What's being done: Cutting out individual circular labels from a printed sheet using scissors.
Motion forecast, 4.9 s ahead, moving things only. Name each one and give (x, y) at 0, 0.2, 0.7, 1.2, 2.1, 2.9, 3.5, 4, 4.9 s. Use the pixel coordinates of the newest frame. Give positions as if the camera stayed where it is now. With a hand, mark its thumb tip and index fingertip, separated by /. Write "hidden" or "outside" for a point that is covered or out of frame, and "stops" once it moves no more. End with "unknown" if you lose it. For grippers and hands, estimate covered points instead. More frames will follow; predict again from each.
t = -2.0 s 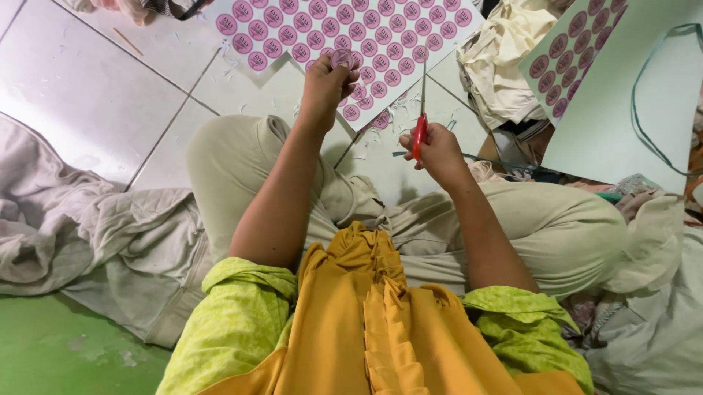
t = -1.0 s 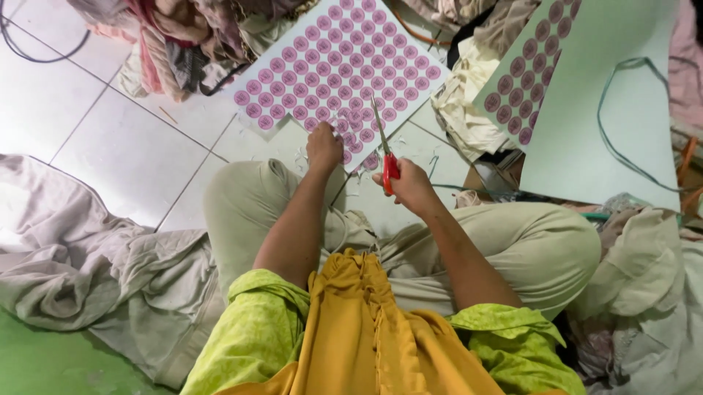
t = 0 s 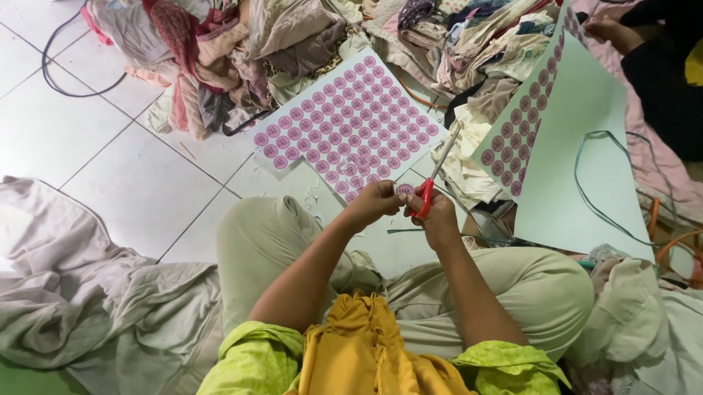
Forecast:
red-handled scissors: (428, 184) (425, 186) (405, 190) (404, 187) (406, 188) (409, 183) (403, 182) (403, 183) (397, 189)
round pink label: (404, 192) (392, 181) (372, 156) (362, 156) (362, 153) (358, 152) (361, 150) (370, 155) (364, 156)
left hand: (406, 195)/(399, 200) (394, 183)/(387, 192) (373, 163)/(368, 170) (365, 158)/(361, 165) (363, 157)/(360, 160) (363, 155)/(361, 157) (365, 156)/(360, 159) (373, 158)/(364, 166) (368, 158)/(359, 167)
right hand: (407, 197)/(416, 191) (403, 197)/(410, 195) (388, 205)/(401, 204) (391, 208)/(409, 200) (393, 210)/(403, 200) (393, 204)/(410, 195) (390, 204)/(408, 194) (390, 204)/(400, 196) (389, 206)/(389, 200)

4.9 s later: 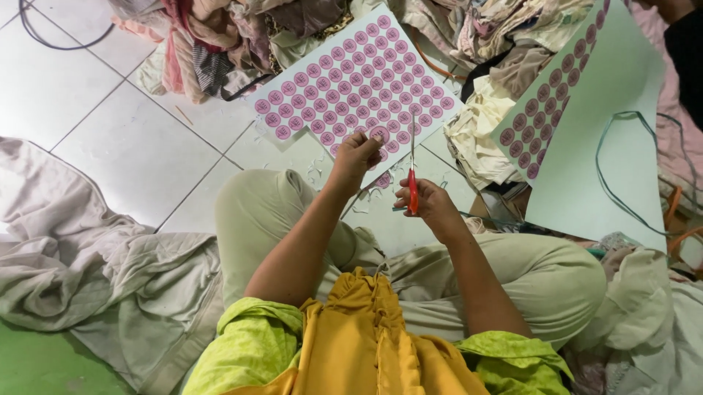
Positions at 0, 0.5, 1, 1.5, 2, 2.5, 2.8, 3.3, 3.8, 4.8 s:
red-handled scissors: (412, 173) (401, 178) (396, 176) (396, 174) (396, 174) (395, 174) (397, 175) (398, 176) (399, 178) (404, 179)
left hand: (383, 139)/(373, 147) (388, 141)/(382, 144) (390, 144)/(386, 148) (392, 143)/(388, 147) (392, 144)/(388, 148) (391, 144)/(387, 148) (388, 145)/(384, 149) stops
right hand: (402, 192)/(402, 185) (393, 195)/(388, 190) (391, 195)/(384, 190) (391, 194)/(383, 187) (389, 194)/(383, 187) (388, 195)/(384, 188) (390, 196)/(386, 191) (395, 200)/(391, 195) (396, 198)/(394, 199) (395, 197)/(392, 191)

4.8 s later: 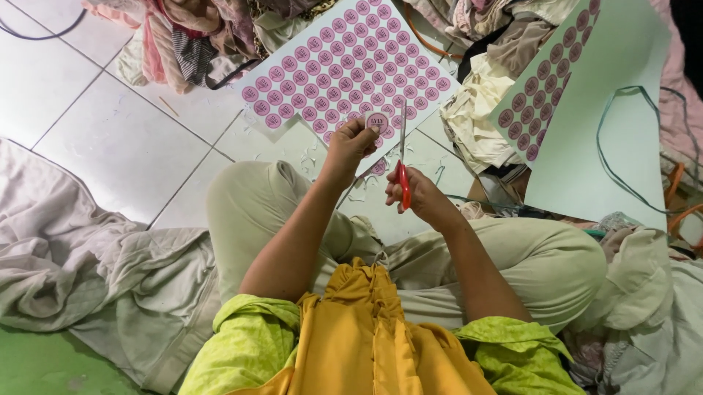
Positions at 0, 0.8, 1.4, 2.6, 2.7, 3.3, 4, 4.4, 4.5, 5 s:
left hand: (377, 131)/(375, 131) (385, 136)/(388, 135) stops

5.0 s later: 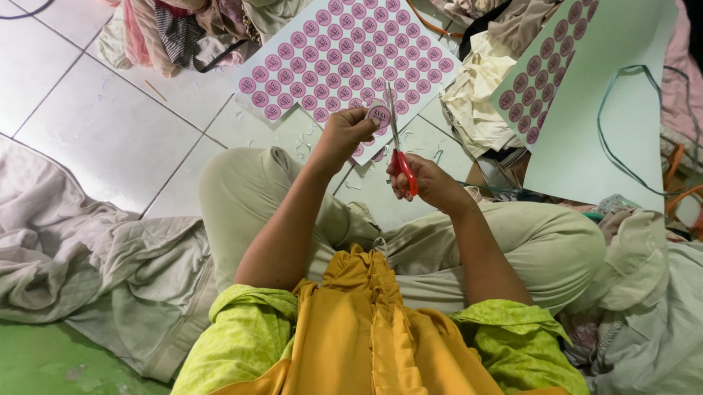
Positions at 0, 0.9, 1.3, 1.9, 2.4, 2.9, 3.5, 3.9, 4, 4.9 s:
round pink label: (378, 116) (372, 122) (364, 122) (366, 121) (367, 121) (366, 118) (372, 117) (379, 121) stops
left hand: (378, 125)/(382, 120) (370, 130)/(374, 129) (363, 127)/(369, 127) (368, 122)/(371, 123) (373, 121)/(369, 119) (372, 120)/(369, 119) (378, 118)/(373, 124) (384, 125)/(380, 130) stops

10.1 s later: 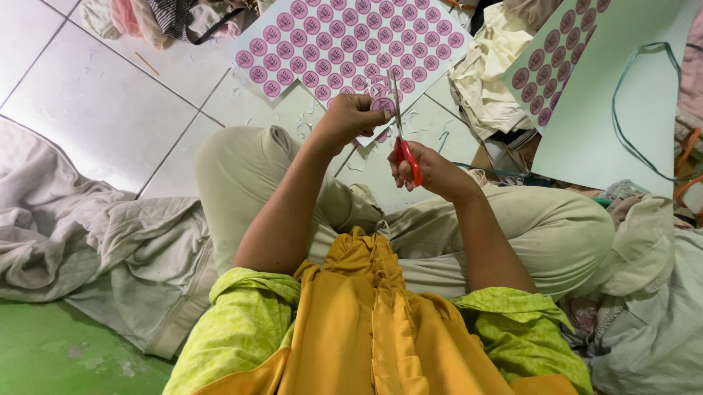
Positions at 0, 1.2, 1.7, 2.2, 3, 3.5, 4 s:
round pink label: (383, 108) (380, 101) stops
left hand: (387, 117)/(378, 122) (386, 110)/(377, 116) (390, 99)/(386, 105) stops
right hand: (402, 166)/(393, 162) (397, 159)/(396, 156) (391, 152)/(391, 152) (391, 157)/(387, 154) (400, 155)/(387, 150) stops

